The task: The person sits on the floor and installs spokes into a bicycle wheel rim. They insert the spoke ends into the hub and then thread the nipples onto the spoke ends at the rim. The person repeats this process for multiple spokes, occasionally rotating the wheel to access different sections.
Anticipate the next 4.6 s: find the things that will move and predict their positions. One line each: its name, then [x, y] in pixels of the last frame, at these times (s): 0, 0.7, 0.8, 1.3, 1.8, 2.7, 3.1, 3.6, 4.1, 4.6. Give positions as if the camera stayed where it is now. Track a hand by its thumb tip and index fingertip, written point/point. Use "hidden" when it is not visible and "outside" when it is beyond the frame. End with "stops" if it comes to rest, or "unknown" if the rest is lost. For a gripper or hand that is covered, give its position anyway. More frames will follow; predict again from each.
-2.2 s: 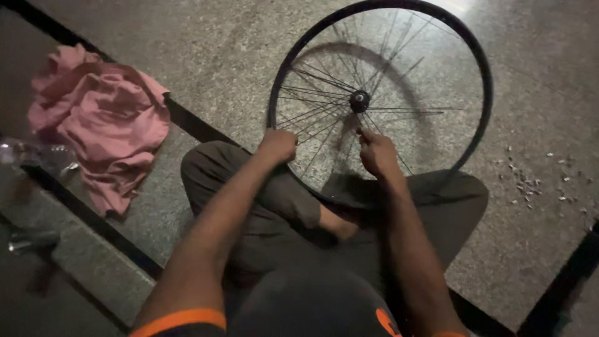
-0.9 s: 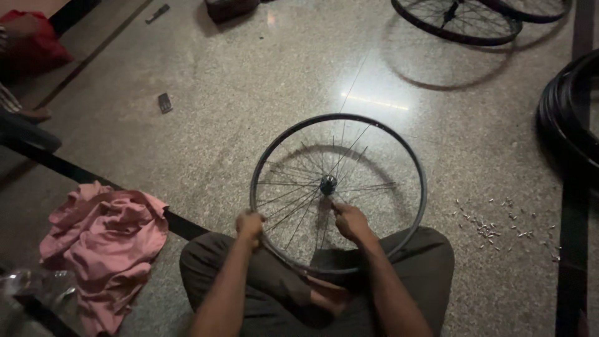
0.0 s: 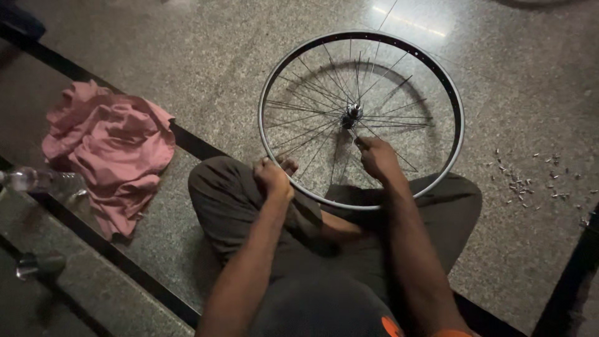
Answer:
partly laced black bicycle wheel: [359, 120] [358, 119] [358, 122] [365, 126] [367, 118] [334, 96] [342, 104] [351, 114] [354, 119] [356, 123]
left hand: [267, 158]/[274, 155] [274, 152]/[273, 157] [286, 157]/[274, 158] [364, 183]/[357, 181] [379, 192]/[376, 192] [374, 154]/[370, 161] [374, 170]/[370, 176] [371, 184]/[370, 181] [373, 188]/[373, 185] [374, 191]/[373, 188]
right hand: [364, 149]/[359, 143] [363, 152]/[358, 145] [361, 150]/[357, 146] [359, 153]/[356, 156] [390, 142]/[386, 135] [385, 178]/[386, 174] [395, 183]/[396, 178] [368, 82]/[366, 87] [381, 134]/[381, 155] [354, 141]/[352, 144]

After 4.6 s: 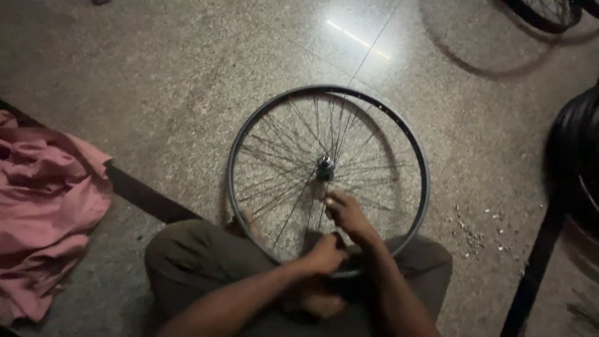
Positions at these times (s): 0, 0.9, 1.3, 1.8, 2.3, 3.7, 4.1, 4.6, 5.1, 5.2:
partly laced black bicycle wheel: [328, 178] [318, 188] [318, 191] [324, 188] [325, 190] [335, 178] [335, 181] [335, 180] [340, 178] [340, 177]
left hand: [347, 254]/[345, 247] [336, 94]/[335, 88] [273, 102]/[273, 98] [252, 125]/[251, 112] [254, 127]/[255, 115] [230, 161]/[227, 155] [233, 168]/[233, 158] [237, 167]/[237, 161] [339, 240]/[334, 240] [349, 249]/[342, 246]
right hand: [328, 201]/[324, 202] [322, 224]/[319, 213] [323, 225]/[318, 214] [325, 214]/[323, 209] [325, 212]/[324, 209] [331, 203]/[331, 205] [333, 206]/[331, 206] [337, 210]/[335, 208] [340, 205]/[339, 204] [341, 204]/[338, 203]

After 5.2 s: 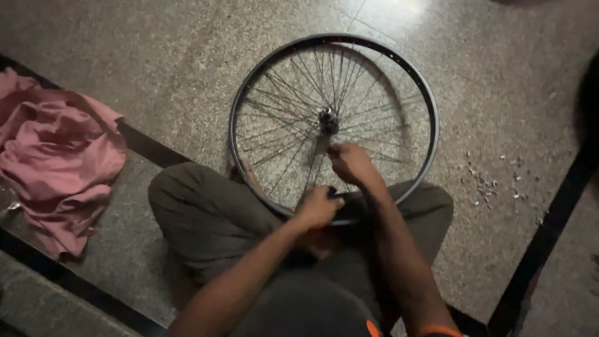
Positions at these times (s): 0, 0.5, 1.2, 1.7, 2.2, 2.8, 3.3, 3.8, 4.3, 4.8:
partly laced black bicycle wheel: [332, 127] [334, 135] [294, 106] [299, 98] [298, 97] [294, 94] [295, 98] stops
left hand: [341, 200]/[336, 198] [347, 210]/[341, 211] [343, 160]/[341, 163] [349, 152]/[347, 156] [350, 150]/[347, 157] [349, 149]/[346, 158] [339, 154]/[329, 154] [345, 162]/[342, 163] stops
right hand: [333, 155]/[332, 155] [365, 147]/[363, 141] [393, 159]/[383, 156] [376, 163]/[376, 159] [359, 167]/[360, 162] [353, 167]/[354, 162] [345, 168]/[351, 166] stops

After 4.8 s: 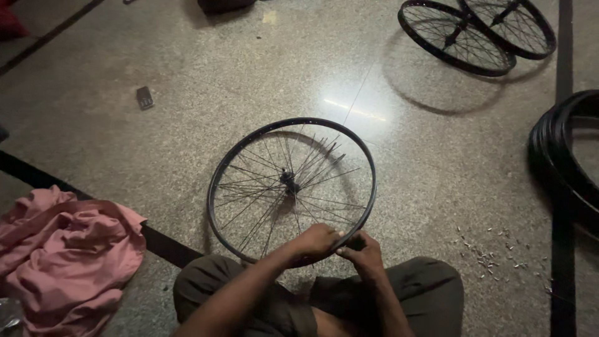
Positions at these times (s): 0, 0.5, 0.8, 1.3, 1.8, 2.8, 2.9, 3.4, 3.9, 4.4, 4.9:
left hand: [338, 238]/[334, 243] [337, 243]/[333, 245] [333, 255]/[323, 253] [310, 230]/[307, 233] [307, 220]/[305, 224] [306, 221]/[302, 224] [305, 221]/[301, 224] [306, 223]/[299, 222] [302, 221]/[303, 213] [308, 215]/[310, 216] [305, 212]/[307, 213]
right hand: [339, 251]/[344, 241] [341, 255]/[343, 249] [347, 256]/[348, 252] [329, 203]/[332, 191] [317, 227]/[314, 225] [332, 196]/[328, 194] [330, 207]/[324, 205] [315, 214]/[318, 203] [307, 226]/[312, 222] [320, 222]/[321, 225] [320, 223]/[325, 220]

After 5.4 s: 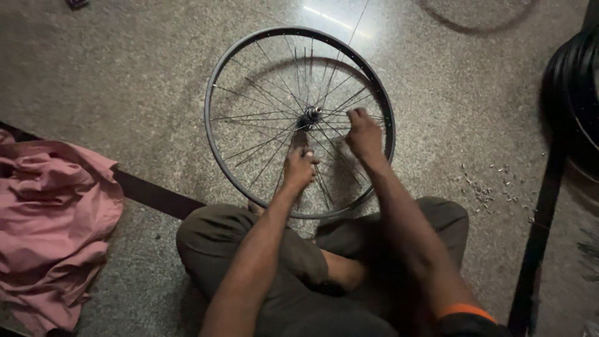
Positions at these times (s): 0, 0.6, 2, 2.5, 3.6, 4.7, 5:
left hand: [310, 152]/[313, 153] [312, 156]/[313, 150] [322, 142]/[322, 136] [307, 146]/[309, 151] [340, 174]/[342, 170] [341, 175]/[335, 174] [350, 170]/[345, 172]
right hand: [354, 127]/[349, 114] [344, 155]/[343, 147] [330, 172]/[326, 170] [350, 158]/[357, 151] [389, 158]/[388, 160] [398, 162]/[387, 163] [386, 181]/[380, 174]

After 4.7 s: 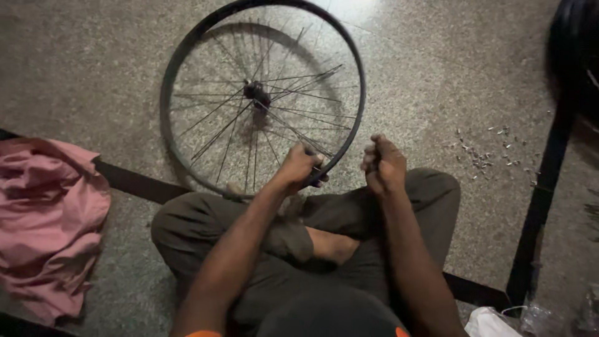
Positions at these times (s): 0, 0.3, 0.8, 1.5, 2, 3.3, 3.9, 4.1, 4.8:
left hand: [320, 156]/[314, 155] [328, 152]/[324, 154] [326, 147]/[321, 150] [327, 148]/[323, 149] [327, 150]/[322, 151] [327, 149]/[322, 152] [324, 148]/[320, 151] [325, 149]/[321, 153] [329, 163]/[325, 163]
right hand: [382, 140]/[372, 140] [368, 160]/[363, 153] [349, 165]/[346, 160] [343, 172]/[342, 167] [332, 176]/[333, 173] [332, 173]/[333, 169] stops

